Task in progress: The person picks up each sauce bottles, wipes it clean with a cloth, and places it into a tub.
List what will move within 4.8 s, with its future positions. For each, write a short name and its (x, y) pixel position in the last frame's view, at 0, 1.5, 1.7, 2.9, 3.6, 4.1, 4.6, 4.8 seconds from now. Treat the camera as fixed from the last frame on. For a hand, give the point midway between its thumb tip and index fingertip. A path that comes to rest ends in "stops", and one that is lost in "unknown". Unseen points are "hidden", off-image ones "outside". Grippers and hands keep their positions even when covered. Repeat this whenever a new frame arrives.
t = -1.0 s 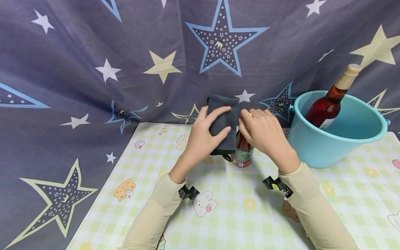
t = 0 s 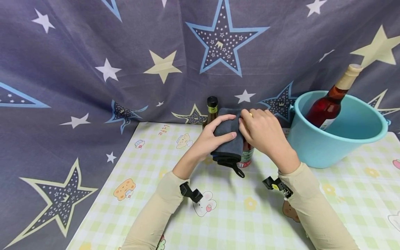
folded dark gray cloth: (228, 138) (224, 143) (224, 143) (225, 151) (224, 156) (223, 156) (220, 142) (217, 136)
left hand: (230, 124) (228, 136) (228, 137) (227, 144) (227, 150) (227, 150) (224, 137) (221, 130)

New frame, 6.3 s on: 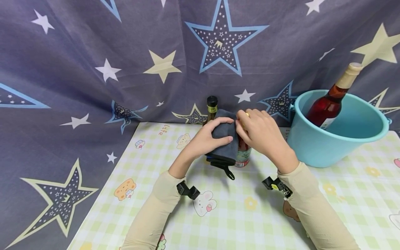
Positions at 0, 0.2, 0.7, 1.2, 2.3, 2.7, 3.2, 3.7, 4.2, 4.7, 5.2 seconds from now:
folded dark gray cloth: (224, 138) (224, 138) (223, 139) (222, 140) (221, 141) (221, 142) (222, 145) (222, 149) (222, 156) (220, 159) (220, 161)
left hand: (228, 128) (228, 130) (227, 132) (226, 133) (226, 134) (226, 135) (225, 140) (226, 143) (225, 150) (225, 153) (225, 155)

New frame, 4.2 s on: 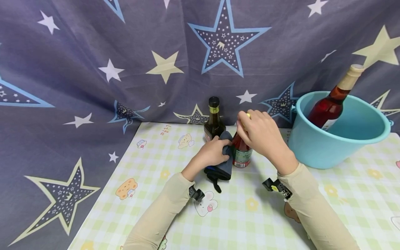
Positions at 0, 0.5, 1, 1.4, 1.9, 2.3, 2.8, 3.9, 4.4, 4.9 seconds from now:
red sauce squeeze bottle with yellow cap: (241, 148) (241, 148) (241, 148) (241, 147) (242, 150) (255, 149) (318, 109) (369, 119) (355, 123) (352, 125)
right hand: (236, 122) (236, 123) (235, 125) (235, 128) (239, 132) (252, 129) (322, 79) (372, 94) (352, 107) (352, 111)

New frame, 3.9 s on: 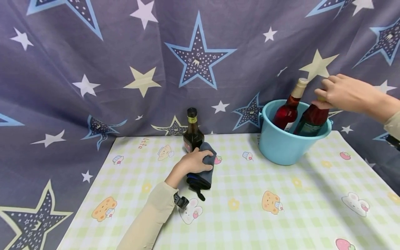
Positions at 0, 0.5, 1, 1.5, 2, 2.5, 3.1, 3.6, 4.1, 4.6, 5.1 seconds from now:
folded dark gray cloth: (204, 167) (204, 166) (204, 167) (204, 167) (205, 166) (198, 144) (160, 120) (158, 121) (163, 126) (169, 130) (175, 132)
red sauce squeeze bottle with yellow cap: (313, 119) (305, 124) stops
dark glass sauce bottle with black cap: (193, 136) (193, 136) (193, 136) (193, 136) (193, 136) (193, 136) (193, 136) (193, 138) (194, 139) (196, 138) (210, 131)
left hand: (208, 160) (207, 160) (208, 160) (207, 160) (207, 161) (201, 136) (155, 109) (155, 110) (162, 115) (168, 120) (175, 123)
right hand: (314, 101) (302, 111) (303, 114) (299, 118) (300, 119) (292, 109) (211, 96) (181, 111) (182, 114) (186, 113) (202, 102)

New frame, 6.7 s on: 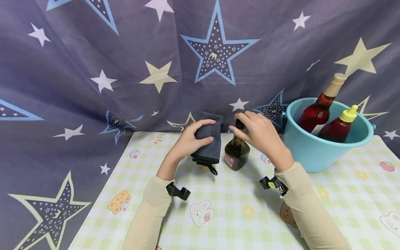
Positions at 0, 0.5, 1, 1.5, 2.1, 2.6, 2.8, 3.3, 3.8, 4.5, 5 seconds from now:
folded dark gray cloth: (208, 139) (216, 134) (226, 142) (226, 144) (223, 146) (218, 148) (217, 149) (216, 151) (216, 154) (218, 159) (217, 159)
dark glass sauce bottle with black cap: (236, 151) (239, 151) (244, 150) (244, 151) (242, 150) (239, 150) stops
left hand: (210, 129) (215, 124) (225, 128) (226, 131) (226, 137) (223, 141) (222, 142) (220, 144) (220, 147) (219, 152) (219, 153)

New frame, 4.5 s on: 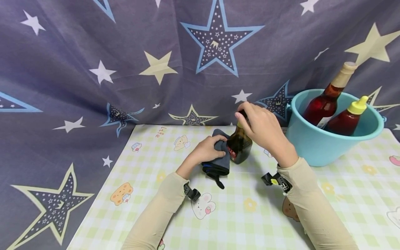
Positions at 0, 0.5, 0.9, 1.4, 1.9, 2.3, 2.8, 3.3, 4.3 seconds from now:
folded dark gray cloth: (219, 153) (219, 153) (219, 153) (216, 152) (217, 134) (224, 137) (228, 139) (228, 142) (222, 144)
left hand: (221, 146) (221, 147) (221, 146) (219, 144) (218, 122) (225, 124) (228, 126) (229, 130) (225, 136)

